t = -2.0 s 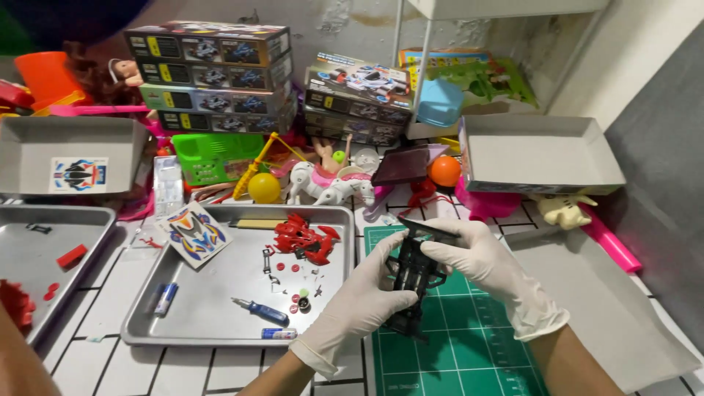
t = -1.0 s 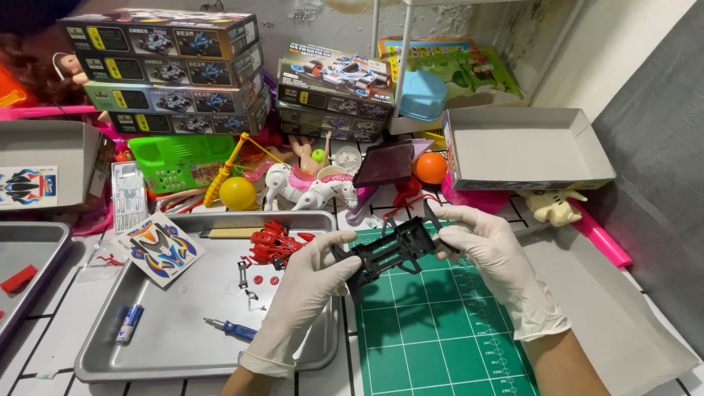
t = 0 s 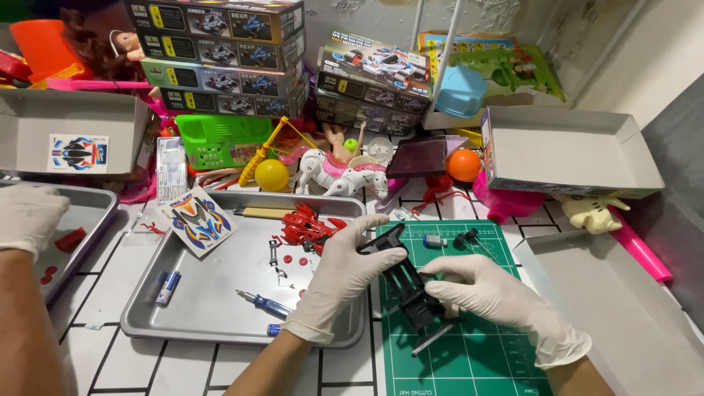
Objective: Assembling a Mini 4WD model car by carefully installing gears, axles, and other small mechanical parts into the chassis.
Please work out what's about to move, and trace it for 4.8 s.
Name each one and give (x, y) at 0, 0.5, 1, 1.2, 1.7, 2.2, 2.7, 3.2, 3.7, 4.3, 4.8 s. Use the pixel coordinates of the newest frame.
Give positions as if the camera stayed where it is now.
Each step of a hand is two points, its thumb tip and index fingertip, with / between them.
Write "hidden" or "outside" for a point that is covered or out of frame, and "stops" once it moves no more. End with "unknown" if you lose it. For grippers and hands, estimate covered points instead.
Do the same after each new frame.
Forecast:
black car chassis: (409, 288) (424, 310) stops
small black wheel: (310, 300) (310, 300) (310, 300) (309, 298) (272, 247) (273, 270) (261, 227) (246, 222) hidden hidden hidden
cream and black tool: (264, 212) (264, 212) (264, 212) (264, 212) (264, 212) (264, 212) (264, 212) (264, 212) (264, 212) (248, 213) (200, 226)
left hand: (402, 258)/(391, 220) (334, 229)/(336, 216) (278, 291)/(281, 283) (297, 307)/(308, 291) (268, 261)/(276, 241) (266, 275)/(278, 264) (255, 231)/(267, 220) (250, 233)/(248, 211) (252, 236)/(245, 206) (208, 212)/(197, 200) (212, 218)/(205, 206)
right hand: (431, 289)/(420, 281) (441, 306)/(435, 293) (450, 280)/(445, 267) (454, 277)/(448, 264) (459, 265)/(451, 252) (457, 268)/(448, 252) (465, 261)/(456, 228) (501, 229)/(492, 218) (530, 209)/(508, 210) (274, 219)/(264, 206) (253, 220)/(257, 213)

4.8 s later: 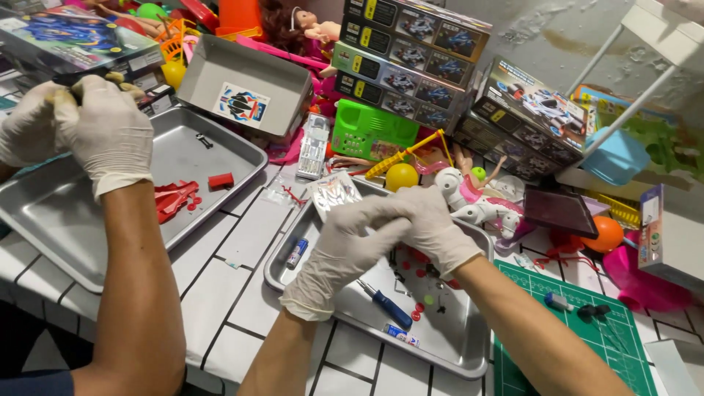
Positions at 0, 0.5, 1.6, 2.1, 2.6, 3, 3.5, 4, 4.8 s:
red car body shell: (418, 260) (418, 260) (418, 260) (431, 257) (444, 248) (446, 236) (450, 223) (429, 242) (416, 243)
small black wheel: hidden hidden (406, 244) (403, 236) (405, 231) (406, 228) (404, 229) (403, 230) hidden
cream and black tool: (358, 216) (315, 215) (295, 222) stops
left hand: (417, 222)/(417, 209) (431, 362)/(450, 356) (406, 250)/(408, 238) (409, 250)/(406, 230) (407, 243)/(407, 225) stops
right hand: (386, 223)/(393, 218) (315, 189)/(306, 190) (475, 260)/(463, 244) (456, 283)/(440, 234) (478, 238)/(449, 227) (480, 231)/(451, 212) (473, 230)/(453, 213) (444, 258)/(433, 229) (509, 251)/(506, 223)

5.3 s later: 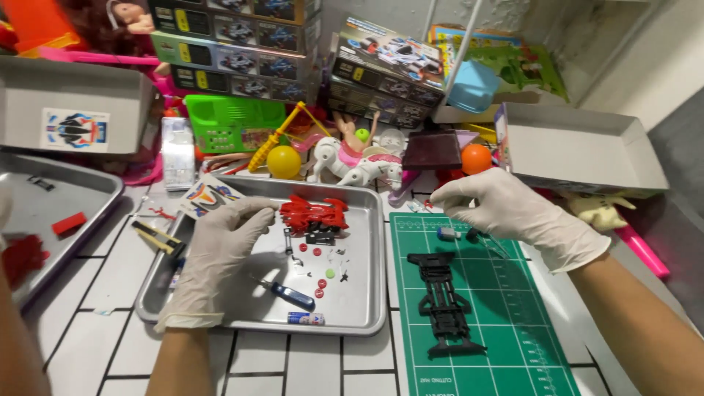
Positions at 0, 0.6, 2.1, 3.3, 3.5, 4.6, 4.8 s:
red car body shell: (313, 213) (313, 213) (329, 189) (330, 201) stops
black plate with metal contacts: (320, 239) (315, 244) (350, 252) (346, 258) (345, 259) hidden hidden
left hand: (271, 215)/(275, 202) (264, 211)/(265, 203) (257, 209)/(259, 202) (270, 242)/(278, 224) (267, 262)/(275, 247) (321, 337)/(321, 343) (343, 331)/(322, 330)
right hand: (452, 215)/(436, 203) (330, 246)/(325, 230) (340, 205)/(314, 178) (339, 276)/(338, 270) (353, 259)/(346, 249) (324, 289)/(326, 273) (326, 283)/(322, 272)

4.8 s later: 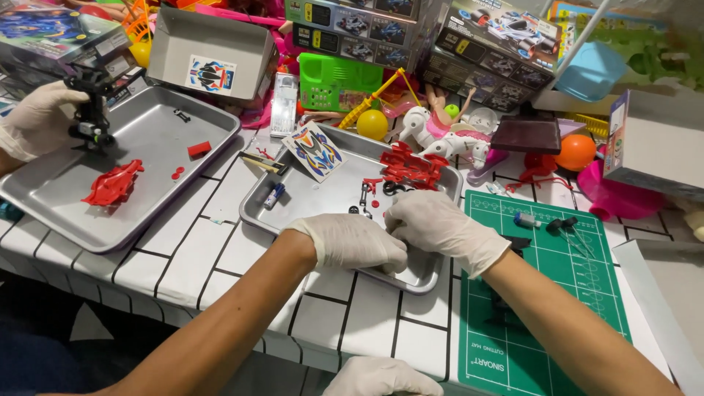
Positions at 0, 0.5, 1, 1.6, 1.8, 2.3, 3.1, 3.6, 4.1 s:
black car chassis: (504, 295) (504, 295) (504, 295) (510, 284) (512, 287) (514, 287) (516, 286) (519, 287) (523, 295)
small green gear: hidden hidden (581, 204) (610, 203) (612, 204) (617, 209) (588, 217) (586, 227) (606, 217)
left hand: (409, 274)/(388, 273) (297, 198)/(308, 201) (326, 176)/(331, 157) (494, 253)/(497, 230) (493, 261)/(501, 231) (503, 251)/(507, 221) (507, 268)/(508, 232) (506, 264)/(515, 219) (508, 264)/(516, 223)
right hand: (396, 238)/(394, 228) (399, 219)/(393, 215) (590, 207)/(576, 184) (611, 209)/(609, 195) (613, 206)/(606, 202) (619, 211)/(613, 197) (599, 232)/(590, 211) (591, 234)/(586, 222) (608, 219)/(604, 204)

